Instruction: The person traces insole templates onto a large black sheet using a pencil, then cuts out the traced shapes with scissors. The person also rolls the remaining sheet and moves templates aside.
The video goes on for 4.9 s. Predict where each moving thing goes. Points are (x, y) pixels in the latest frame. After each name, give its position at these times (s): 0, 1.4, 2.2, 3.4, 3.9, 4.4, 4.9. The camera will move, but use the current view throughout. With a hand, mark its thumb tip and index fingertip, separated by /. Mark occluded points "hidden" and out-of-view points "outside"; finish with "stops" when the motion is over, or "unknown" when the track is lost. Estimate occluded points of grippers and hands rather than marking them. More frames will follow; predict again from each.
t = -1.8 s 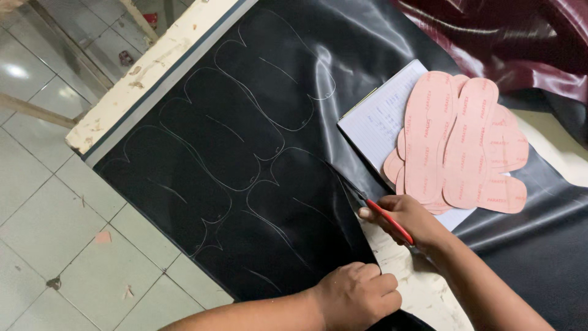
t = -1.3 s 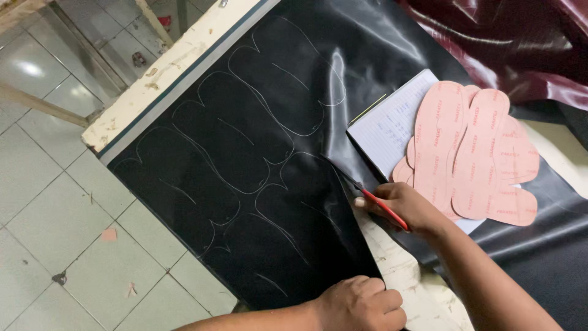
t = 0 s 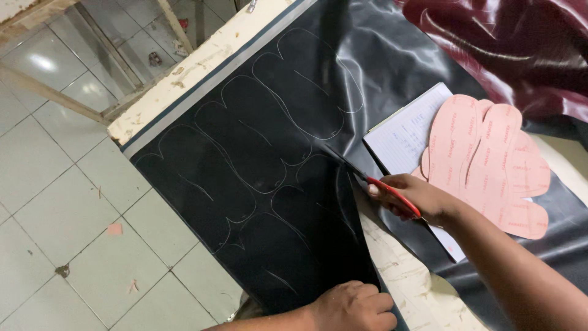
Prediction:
red-handled scissors: (369, 179) (349, 180) (317, 185) (324, 171) (336, 159) (347, 149) (361, 147)
black sheet with traced insole outlines: (266, 202) (288, 200) (268, 185) (267, 168) (274, 168) (280, 168) (282, 168)
left hand: (387, 326)/(371, 323) (290, 231)/(289, 193) (253, 193)/(268, 189) (243, 162)/(247, 161) (244, 165)/(246, 163) (250, 165)/(253, 163) (253, 163)/(256, 162)
right hand: (369, 187)/(377, 205) (337, 193)/(362, 194) (305, 180)/(301, 203) (321, 167)/(303, 176) (333, 153)/(315, 164) (343, 144)/(324, 154) (387, 154)/(339, 145)

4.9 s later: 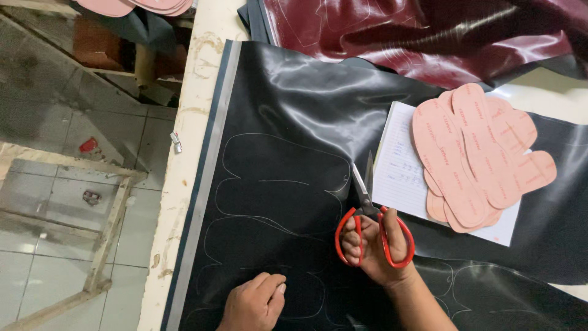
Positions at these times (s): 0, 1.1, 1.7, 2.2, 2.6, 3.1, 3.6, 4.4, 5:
red-handled scissors: (370, 213) (385, 183) (373, 169) (356, 165) (349, 158) (330, 150) (310, 141) (290, 139) (275, 133)
black sheet with traced insole outlines: (308, 267) (301, 254) (290, 251) (273, 240) (261, 241) (251, 242) (246, 238) (237, 236) (236, 236)
left hand: (281, 285)/(282, 280) (344, 178)/(340, 179) (339, 178)/(339, 178) (333, 183)/(330, 177) (329, 183)/(328, 178) (329, 184)/(328, 180) (328, 192)/(328, 184) (324, 200)/(324, 193) (324, 208)/(325, 203)
right hand: (397, 206)/(350, 225) (381, 194)/(387, 197) (373, 183)/(380, 186) (354, 179)/(367, 183) (344, 171)/(358, 173) (324, 161)/(345, 168) (307, 152)/(334, 158) (290, 152)/(308, 149) (270, 143)/(299, 148)

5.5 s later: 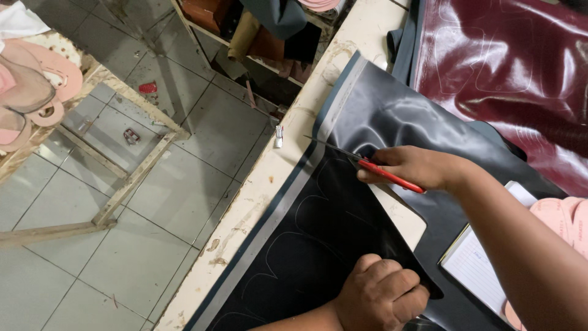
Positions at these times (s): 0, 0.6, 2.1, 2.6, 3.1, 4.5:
red-handled scissors: (362, 163) (351, 163) (398, 132) stops
black sheet with traced insole outlines: (308, 267) (304, 268) outside outside outside outside
left hand: (420, 315)/(418, 298) (405, 305)/(395, 310) (277, 248)/(252, 224) unknown
right hand: (356, 175)/(370, 174) (344, 180)/(362, 172) outside outside outside unknown

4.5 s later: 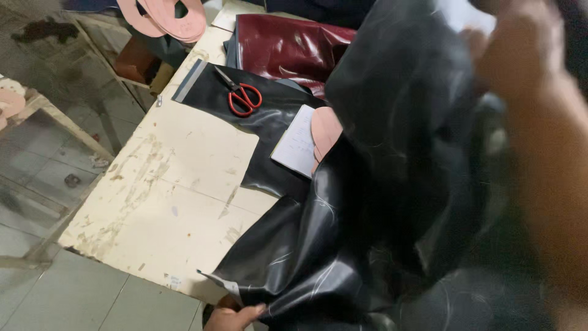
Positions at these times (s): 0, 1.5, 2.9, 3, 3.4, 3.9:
black sheet with traced insole outlines: (395, 193) (426, 269) (436, 234) (425, 238) (415, 249) (423, 248)
left hand: (252, 285)/(263, 279) outside (201, 270)/(182, 262) (201, 277)/(179, 271) (182, 300)/(159, 285) (216, 291)/(175, 283)

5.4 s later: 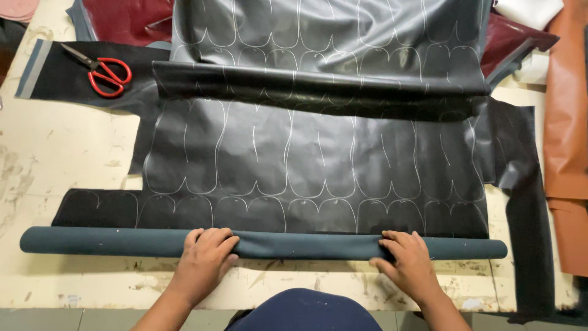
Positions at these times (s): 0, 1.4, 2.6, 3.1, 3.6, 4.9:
black sheet with traced insole outlines: (317, 133) (318, 132) (327, 125) (326, 117) (328, 101) (340, 145)
left hand: (238, 258)/(237, 240) (224, 244)/(218, 221) (216, 242)/(224, 223) (245, 220)/(232, 201) (237, 197)/(226, 172) (206, 276)/(224, 248)
right hand: (378, 259)/(384, 242) (386, 248)/(394, 234) (397, 235)/(406, 222) (393, 238)/(401, 212) (391, 211)/(398, 195) (440, 291)/(431, 266)

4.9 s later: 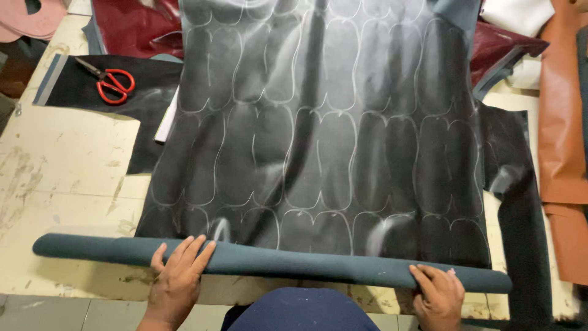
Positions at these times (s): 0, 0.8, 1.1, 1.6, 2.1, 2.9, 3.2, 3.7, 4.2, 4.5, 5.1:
black sheet with traced insole outlines: (322, 147) (322, 112) (320, 125) (319, 110) (316, 112) (311, 106) (301, 138) (307, 117) (310, 163) (305, 139) (306, 138)
stack of pink insole templates: hidden hidden hidden hidden hidden (231, 110) (231, 110) (231, 110) (231, 110) (231, 110) (224, 152)
left hand: (192, 268)/(210, 242) (196, 209)/(204, 192) (185, 246)/(194, 228) (186, 214)/(172, 190) (188, 222)/(197, 204) (190, 201)/(195, 176) (163, 229)/(170, 209) (201, 192)/(190, 157) (189, 225)/(196, 204) (190, 179)/(176, 162) (220, 228)/(197, 205)
right hand: (423, 292)/(413, 267) (411, 227)/(406, 207) (428, 263)/(419, 243) (420, 226)/(438, 207) (426, 234)/(416, 216) (424, 204)/(418, 186) (419, 245)/(408, 221) (385, 194)/(394, 167) (414, 251)/(406, 221) (393, 209)/(403, 179) (376, 158)/(384, 138)

